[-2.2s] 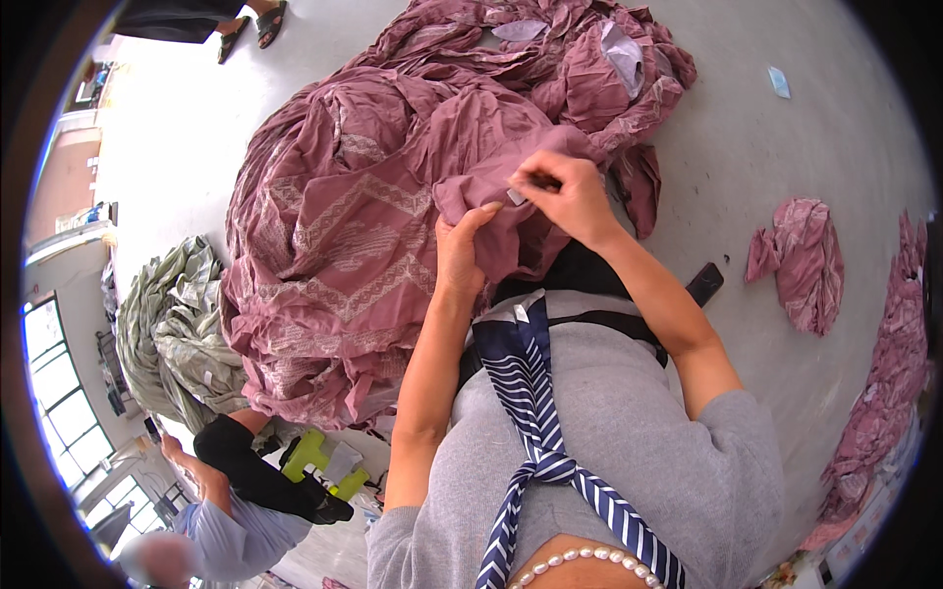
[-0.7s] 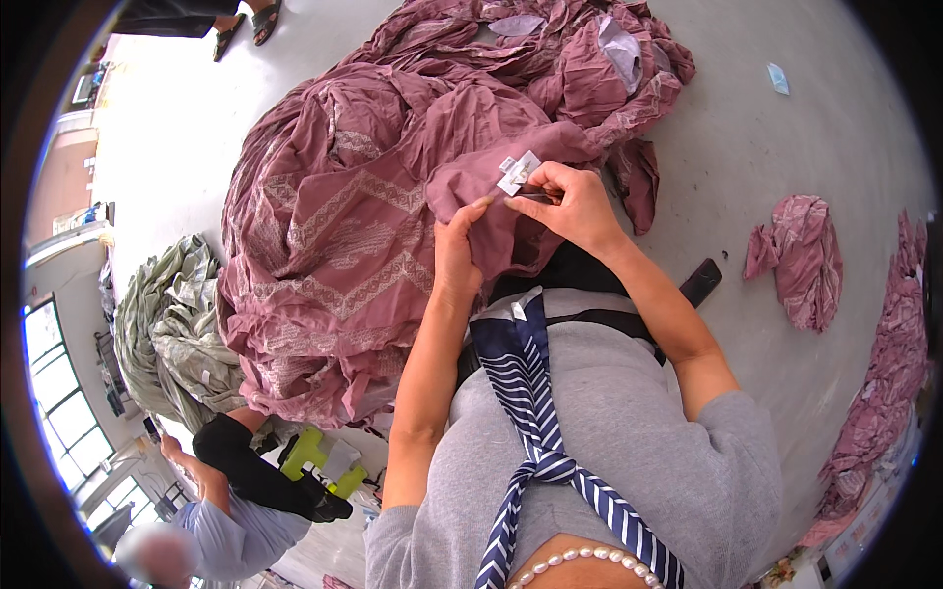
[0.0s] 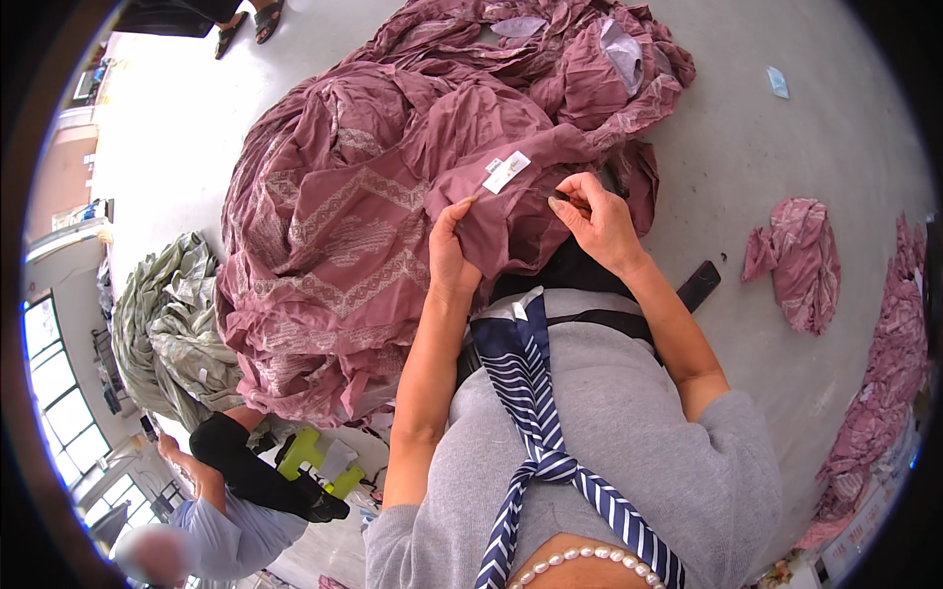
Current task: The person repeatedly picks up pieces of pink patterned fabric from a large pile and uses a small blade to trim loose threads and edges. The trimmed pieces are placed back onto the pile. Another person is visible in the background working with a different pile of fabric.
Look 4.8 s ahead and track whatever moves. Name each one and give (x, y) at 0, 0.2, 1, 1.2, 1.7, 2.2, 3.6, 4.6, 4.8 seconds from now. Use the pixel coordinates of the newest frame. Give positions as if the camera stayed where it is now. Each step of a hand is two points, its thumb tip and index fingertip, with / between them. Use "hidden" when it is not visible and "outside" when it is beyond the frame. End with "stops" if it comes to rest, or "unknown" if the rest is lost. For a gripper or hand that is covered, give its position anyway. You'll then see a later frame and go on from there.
small black thread snips: (567, 200) (547, 197) (550, 173) (616, 138) (590, 147) (524, 279) (476, 186) (464, 172) (480, 158)
pink patterned garment: (439, 206) (441, 204) (445, 206) (445, 206) (449, 208) (429, 231) (414, 208) (426, 228) (424, 230)
left hand: (457, 206)/(473, 194) (458, 206)/(476, 192) (454, 217)/(477, 198) (451, 214)/(475, 188) (481, 246)/(489, 238) (345, 340)/(313, 289) (322, 216)/(317, 204) (412, 229)/(402, 184) (414, 235)/(393, 216)
right hand: (552, 202)/(565, 193) (537, 203)/(548, 194) (525, 166)/(531, 161) (595, 125)/(591, 140) (565, 150)/(576, 134) (487, 310)/(487, 293) (445, 195)/(443, 176) (423, 173)/(438, 168) (427, 172)/(446, 164)

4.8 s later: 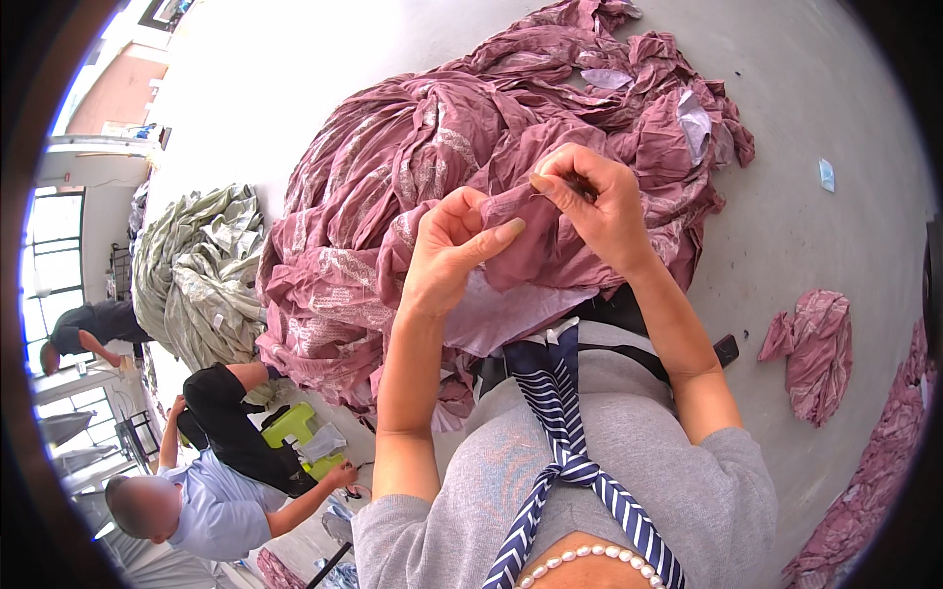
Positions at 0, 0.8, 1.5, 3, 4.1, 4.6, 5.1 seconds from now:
small black thread snips: (579, 186) (525, 212) (536, 213) (542, 207) (556, 204) stops
left hand: (506, 235)/(492, 213) (516, 228)/(504, 211) (522, 232)/(515, 217) (473, 231)/(474, 210) (467, 248)/(468, 220) (459, 253)/(462, 226) (469, 261)/(475, 227)
right hand: (532, 184)/(548, 182) (523, 228)/(539, 202) (531, 227)/(544, 200) (532, 220)/(549, 196) (546, 213)/(556, 196) (543, 218)/(556, 199) (537, 214)/(553, 196)

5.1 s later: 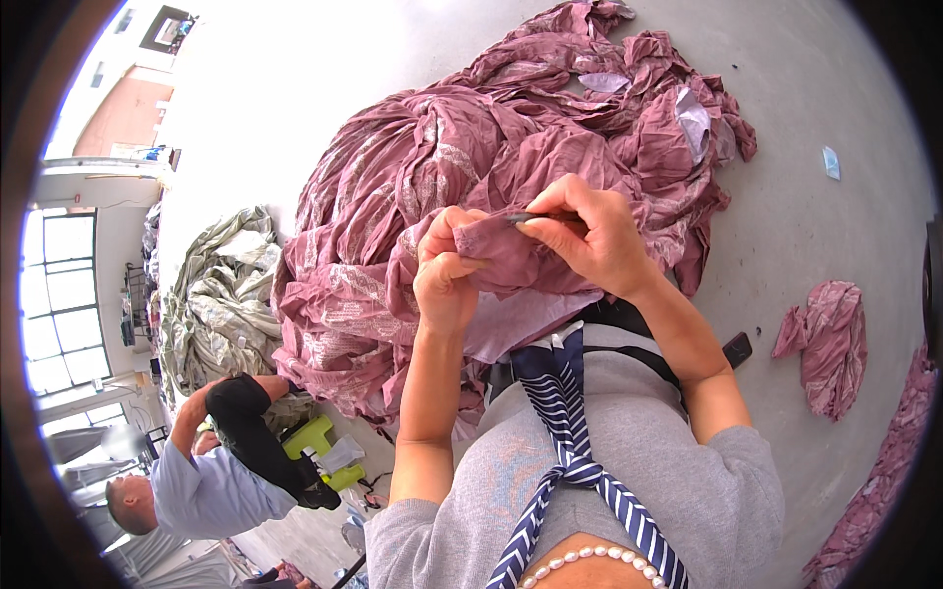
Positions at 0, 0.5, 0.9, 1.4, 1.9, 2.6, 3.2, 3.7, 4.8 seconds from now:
small black thread snips: (542, 218) (564, 208) (565, 276) (562, 276) (534, 255) (579, 206) (545, 237) (670, 159) (662, 281)
pink patterned garment: (513, 243) (516, 242) (504, 239) (503, 236) (504, 241) (518, 246) (514, 246) (498, 256) (558, 234)
left hand: (467, 272)/(471, 240) (478, 263)/(479, 253) (458, 225)/(446, 226) (482, 236)/(453, 234) (487, 246)/(484, 246) (492, 260)/(474, 252) (498, 264)/(485, 254) (287, 336)/(287, 332) (574, 308)/(576, 296)
right hand: (529, 224)/(544, 205) (541, 212)/(541, 196) (554, 250)/(553, 241) (535, 264)/(538, 244) (534, 244)/(524, 232) (569, 217)/(569, 203) (545, 246)/(552, 219) (653, 154)/(656, 149) (643, 284)/(647, 265)

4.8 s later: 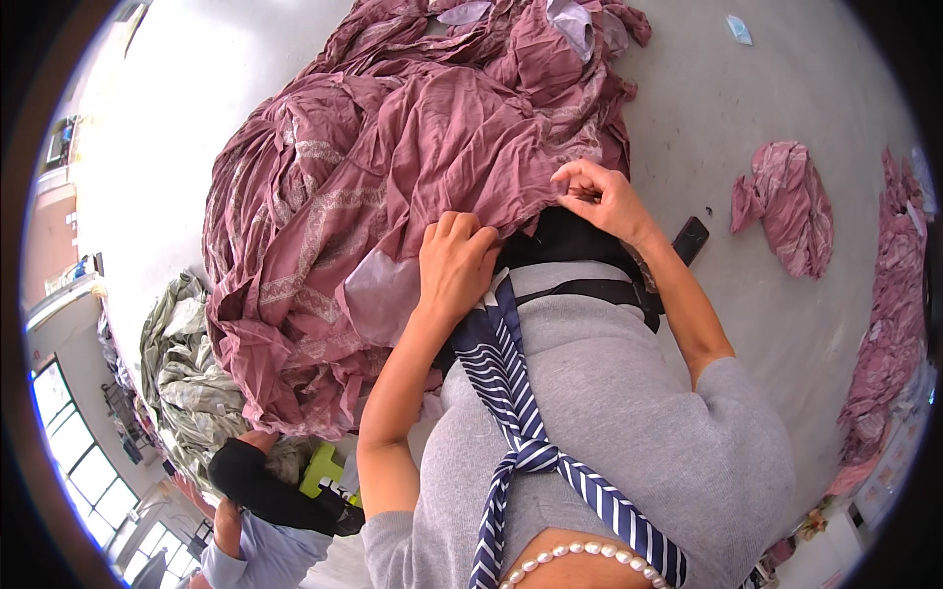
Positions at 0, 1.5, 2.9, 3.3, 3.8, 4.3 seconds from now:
small black thread snips: (582, 194) (586, 171) hidden (593, 226) (593, 184) (509, 139)
pink patterned garment: (449, 184) (444, 178) (389, 216) (391, 211) (409, 206) (376, 227)
left hand: (495, 255)/(491, 241) (484, 236)/(480, 231) (515, 207)/(511, 185) (487, 214)/(483, 201) (522, 263)/(507, 225) (467, 174)/(473, 157)
right hand: (562, 204)/(559, 182) (571, 165)/(572, 166) (472, 277)/(460, 268) (563, 240)/(567, 219) (575, 196)/(569, 175) (496, 155)/(488, 123)

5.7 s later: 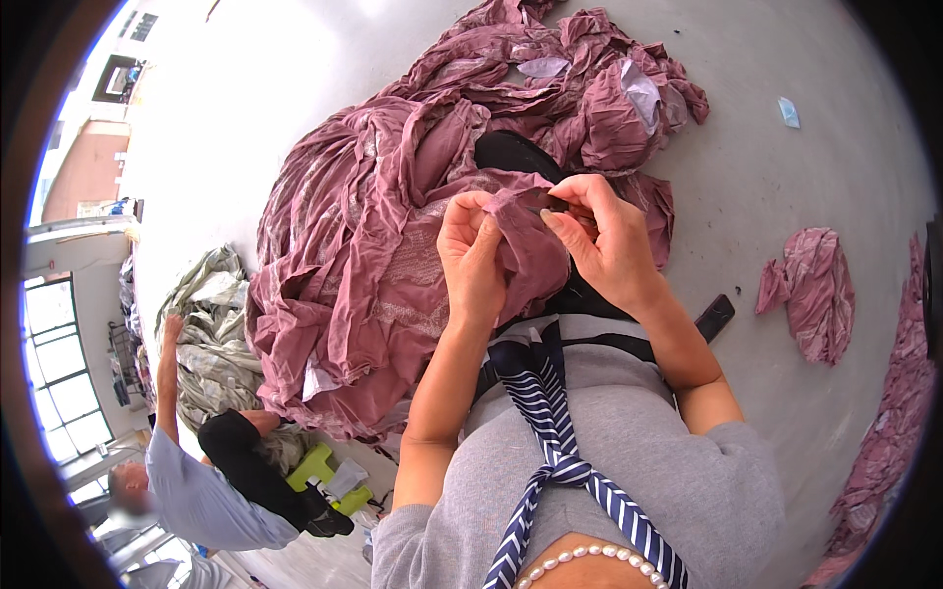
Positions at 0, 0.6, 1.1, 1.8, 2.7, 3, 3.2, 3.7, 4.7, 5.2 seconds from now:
small black thread snips: (564, 206) (575, 217) (625, 186) (545, 219) (589, 181) (563, 241) (581, 217) (610, 188) (573, 204) (573, 206)
pink patterned garment: (430, 262) (431, 264) (433, 264) (433, 263) (431, 259) (427, 261) (473, 254) (487, 254) (448, 250) (444, 251)
left hand: (494, 211)/(488, 199) (491, 211)/(495, 198) (481, 213)/(494, 191) (502, 215)/(505, 205) (462, 202)/(476, 189) (459, 196)/(467, 185) (475, 195)/(468, 181) (490, 205)/(507, 199) (512, 187)/(534, 184) (518, 190)/(540, 191)
right hand: (542, 218)/(560, 193) (542, 227)/(562, 196) (595, 181)/(588, 189) (531, 225)/(551, 210) (580, 182)/(580, 171) (523, 246)/(541, 218) (544, 217)/(552, 208) (593, 187)/(585, 194) (565, 215)/(580, 186) (564, 223)/(581, 191)

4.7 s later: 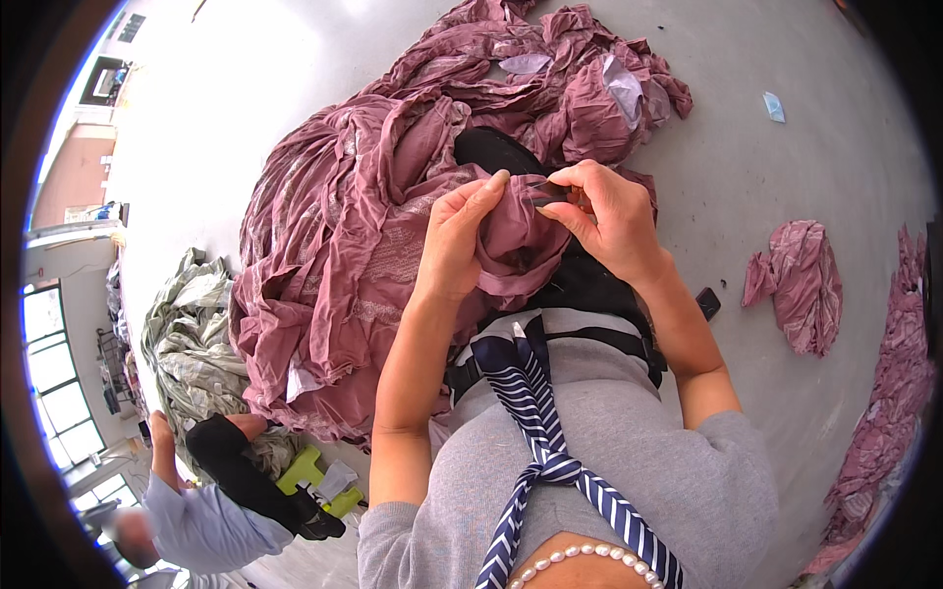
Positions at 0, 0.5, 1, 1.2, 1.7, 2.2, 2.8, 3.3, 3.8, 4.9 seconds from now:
small black thread snips: (553, 197) (552, 200) (586, 165) (600, 172) (653, 142) (589, 272) hidden hidden hidden hidden
pink patterned garment: (427, 247) (424, 249) (424, 252) (460, 261) (460, 264) (438, 255) (308, 278) (349, 269) stops
pink patterned garment: hidden hidden hidden hidden hidden (514, 109) (514, 109) (494, 88) (496, 89) (546, 127)
left hand: (491, 181)/(513, 178) (497, 185)/(519, 185) (504, 184)/(522, 193) (505, 196)/(508, 196) (474, 233)/(477, 214) (538, 299)/(536, 259) (256, 290)/(200, 313) (336, 291)/(318, 280) (345, 286)/(326, 283) (286, 375)/(273, 366)
right hand: (544, 209)/(559, 179) (543, 216)/(560, 184) (560, 183)/(574, 154) (562, 175)/(568, 167) (623, 133)/(629, 139) (565, 280)/(566, 274) (613, 131)/(608, 134) (538, 101)/(535, 95) (579, 108)/(574, 102) (602, 146)/(607, 142)

